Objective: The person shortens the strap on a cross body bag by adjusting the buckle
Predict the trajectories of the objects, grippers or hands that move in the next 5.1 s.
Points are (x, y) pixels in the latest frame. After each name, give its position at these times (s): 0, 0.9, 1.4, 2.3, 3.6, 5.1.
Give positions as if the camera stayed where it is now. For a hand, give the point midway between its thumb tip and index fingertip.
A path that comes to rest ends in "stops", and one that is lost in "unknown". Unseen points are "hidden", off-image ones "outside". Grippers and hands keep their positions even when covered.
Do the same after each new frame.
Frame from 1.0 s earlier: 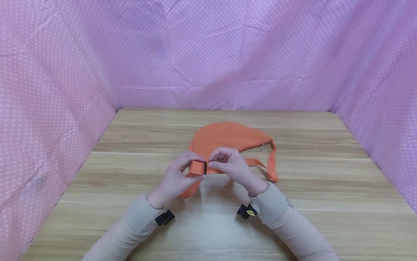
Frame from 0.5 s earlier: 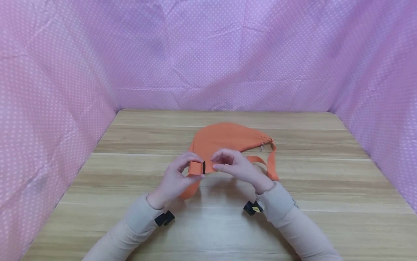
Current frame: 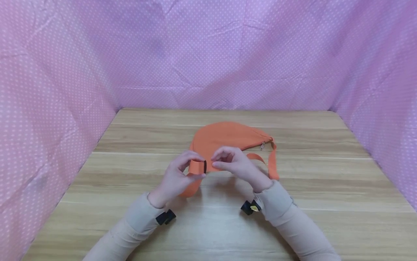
left hand: (203, 170) (204, 172) (206, 166) (202, 172) (169, 171) (212, 154)
right hand: (210, 163) (209, 161) (205, 166) (216, 152) (233, 146) (217, 150)

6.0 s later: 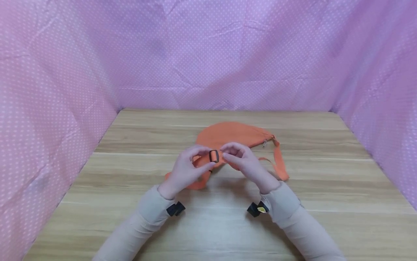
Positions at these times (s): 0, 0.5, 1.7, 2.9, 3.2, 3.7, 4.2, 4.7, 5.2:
left hand: (213, 160) (213, 165) (212, 165) (212, 169) (212, 168) (213, 169) (214, 172) (208, 165) (202, 170)
right hand: (219, 154) (218, 162) (221, 164) (220, 160) (221, 165) (218, 159) (216, 162) (222, 159) (223, 158)

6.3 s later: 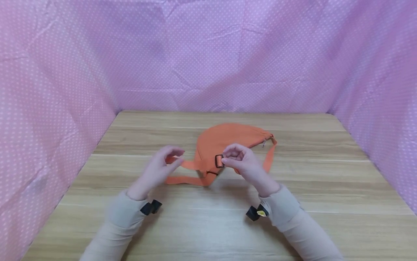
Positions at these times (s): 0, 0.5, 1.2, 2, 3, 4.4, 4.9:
left hand: (181, 157) (209, 162) (208, 169) (208, 175) (206, 178) (208, 175) (211, 175)
right hand: (221, 158) (212, 157) (217, 164) (210, 167) stops

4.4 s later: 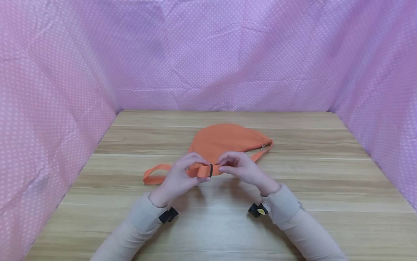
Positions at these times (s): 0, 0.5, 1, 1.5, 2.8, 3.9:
left hand: (208, 174) (211, 174) (212, 172) (203, 168) (169, 168) (207, 169)
right hand: (216, 168) (213, 168) (212, 168) (216, 164) (225, 158) (210, 164)

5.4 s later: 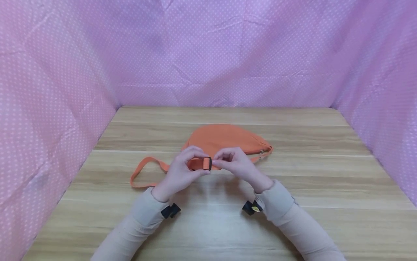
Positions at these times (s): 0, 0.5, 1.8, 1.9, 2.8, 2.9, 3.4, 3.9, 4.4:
right hand: (210, 163) (209, 159) (213, 162) (213, 162) (220, 168) (219, 167) (216, 163) (211, 162) (212, 160)

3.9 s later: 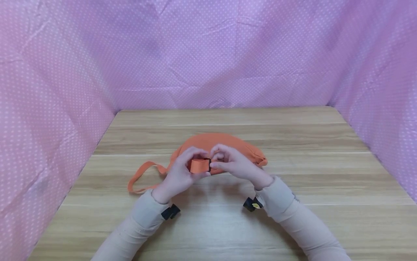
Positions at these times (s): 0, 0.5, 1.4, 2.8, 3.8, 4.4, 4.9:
left hand: (208, 167) (201, 162) (173, 168) (207, 162) (207, 166) stops
right hand: (208, 163) (208, 161) (219, 156) (207, 157) (212, 162) (211, 163) (209, 158)

